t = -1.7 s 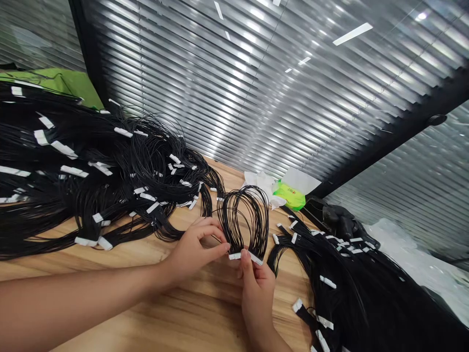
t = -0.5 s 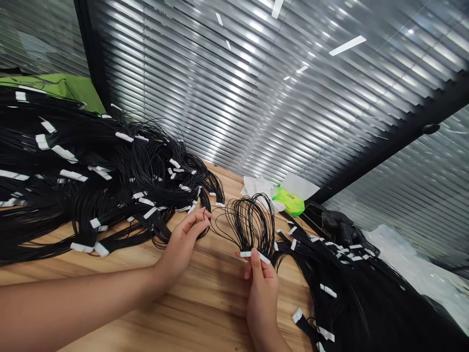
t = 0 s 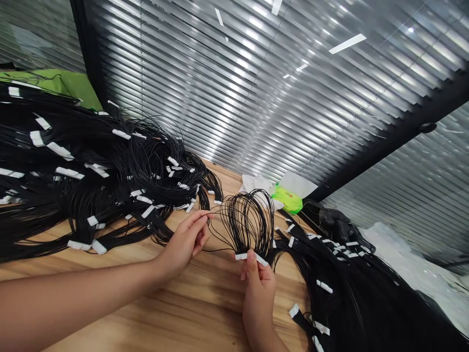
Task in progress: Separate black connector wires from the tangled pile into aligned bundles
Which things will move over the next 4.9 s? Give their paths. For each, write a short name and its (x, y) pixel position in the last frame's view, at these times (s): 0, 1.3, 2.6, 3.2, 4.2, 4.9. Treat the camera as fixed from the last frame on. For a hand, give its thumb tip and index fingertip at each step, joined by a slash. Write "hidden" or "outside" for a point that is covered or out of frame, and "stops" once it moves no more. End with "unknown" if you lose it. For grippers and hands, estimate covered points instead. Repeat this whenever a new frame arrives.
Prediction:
left hand: (211, 214)/(214, 218) (227, 245)/(231, 247) (230, 249)/(229, 253) (229, 250)/(227, 249) (231, 246)/(227, 252) (207, 219)/(206, 224)
right hand: (250, 250)/(244, 266) (249, 249)/(240, 262) (242, 248)/(237, 263) (242, 248)/(238, 265) (244, 250)/(240, 271) (255, 245)/(245, 249)

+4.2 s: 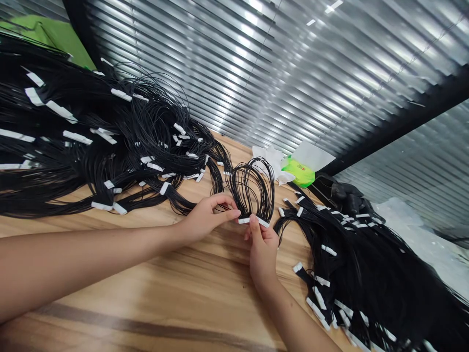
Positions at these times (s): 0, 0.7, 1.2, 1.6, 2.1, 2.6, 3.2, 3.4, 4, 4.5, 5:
looped black wire bundle with white connectors: (251, 192) (263, 192) (260, 192) (259, 191) (257, 191) (254, 191) (262, 191) (261, 191) (258, 191) (259, 191) (254, 191)
left hand: (241, 211)/(236, 217) (216, 185)/(215, 191) (223, 185)/(226, 189) (229, 204)/(236, 207) (240, 212)/(242, 216) (239, 211)/(236, 216) (224, 188)/(222, 191) (224, 189)/(221, 196) (223, 204)/(224, 181) (220, 215)/(241, 214) (239, 210)/(236, 216)
right hand: (253, 215)/(248, 233) (264, 211)/(253, 215) (260, 214)/(253, 228) (261, 214)/(253, 227) (257, 215)/(251, 230) (254, 216)/(250, 235) (264, 212)/(253, 219) (262, 213)/(253, 221) (260, 214)/(252, 227) (261, 214)/(253, 227) (254, 216)/(250, 236)

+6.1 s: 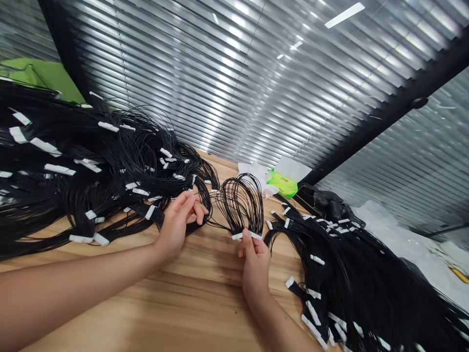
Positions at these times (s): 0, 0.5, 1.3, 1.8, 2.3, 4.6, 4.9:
looped black wire bundle with white connectors: (242, 205) (242, 206) (239, 207) (239, 207) (240, 206) (212, 223) (217, 220)
left hand: (197, 195)/(200, 200) (203, 205)/(209, 200) (209, 227)/(223, 230) (210, 226)/(222, 228) (212, 227)/(222, 227) (199, 240)/(208, 241) (197, 230)/(203, 232)

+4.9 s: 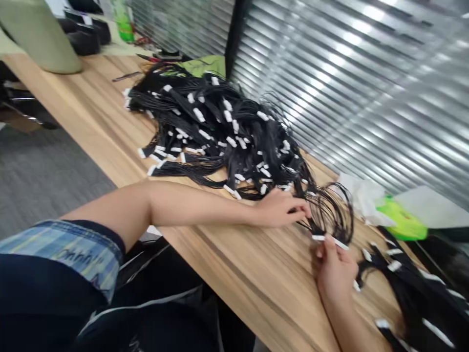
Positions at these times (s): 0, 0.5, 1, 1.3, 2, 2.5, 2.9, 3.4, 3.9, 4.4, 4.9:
looped black wire bundle with white connectors: (330, 215) (338, 210) (350, 209) (348, 209) (340, 210) (338, 210) (346, 210) (350, 212) (342, 210) (342, 210) (336, 210)
left hand: (307, 214)/(308, 217) (312, 214)/(306, 217) (331, 216)/(324, 212) (323, 215)/(320, 216) (323, 222)/(319, 222) (327, 228)/(312, 219) (326, 222)/(314, 216) (325, 214)/(320, 216) (321, 220)/(324, 222) (323, 219)/(328, 226) (319, 222)/(316, 222)
right hand: (327, 233)/(323, 254) (341, 230)/(325, 243) (347, 229)/(332, 242) (344, 229)/(329, 241) (340, 230)/(327, 246) (337, 230)/(327, 246) (343, 232)/(329, 243) (348, 233)/(334, 246) (343, 232)/(327, 242) (342, 231)/(326, 241) (334, 229)/(323, 240)

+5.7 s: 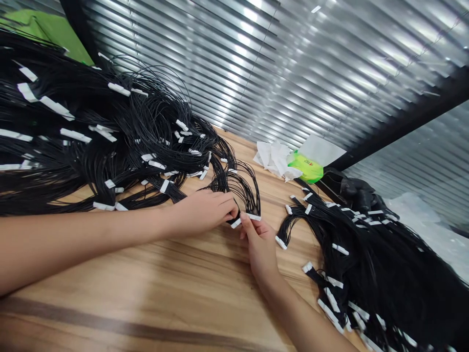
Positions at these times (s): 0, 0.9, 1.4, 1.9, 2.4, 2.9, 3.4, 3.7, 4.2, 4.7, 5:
looped black wire bundle with white connectors: (240, 193) (252, 188) (247, 189) (247, 186) (241, 191) (235, 197) (235, 198) (233, 200) (238, 200) (237, 209) (230, 200)
left hand: (233, 215)/(229, 214) (229, 202)/(226, 206) (237, 205)/(229, 212) (234, 201)/(225, 208) (232, 206)/(227, 211) (240, 214)/(215, 229) (244, 227)/(230, 238) (240, 228)/(229, 249) (241, 232)/(251, 240) (247, 233)/(235, 245) (247, 225)/(236, 242)
right hand: (243, 211)/(241, 230) (260, 207)/(256, 223) (248, 211)/(242, 227) (244, 213)/(235, 225) (239, 216)/(229, 231) (234, 224)/(219, 242) (230, 231)/(226, 253) (236, 230)/(219, 252) (224, 238)/(214, 246) (224, 239)/(205, 252) (235, 229)/(219, 245)

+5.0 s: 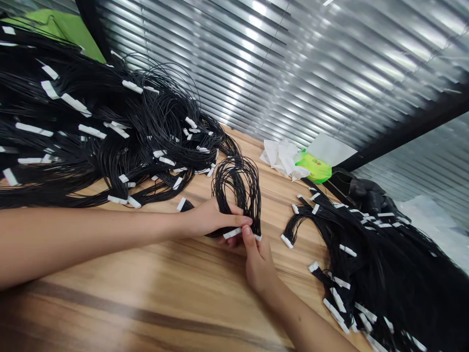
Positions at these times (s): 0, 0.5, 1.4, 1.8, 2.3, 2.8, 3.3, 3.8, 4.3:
looped black wire bundle with white connectors: (237, 197) (244, 206) (241, 202) (239, 201) (237, 196) (235, 196) (260, 190) (258, 189) (255, 192)
left hand: (255, 222)/(243, 238) (251, 220)/(259, 227) (250, 214)/(258, 220) (250, 214)/(261, 208) (251, 209)/(262, 202) (249, 211)/(259, 201) (242, 202)/(233, 211) (243, 206)/(243, 204) (243, 207)/(243, 206)
right hand: (243, 226)/(226, 240) (234, 236)/(211, 244) (236, 235)/(216, 235) (236, 236)/(216, 244) (244, 227)/(221, 251) (234, 230)/(216, 257) (256, 214)/(245, 227) (255, 213)/(244, 228) (255, 213)/(244, 223)

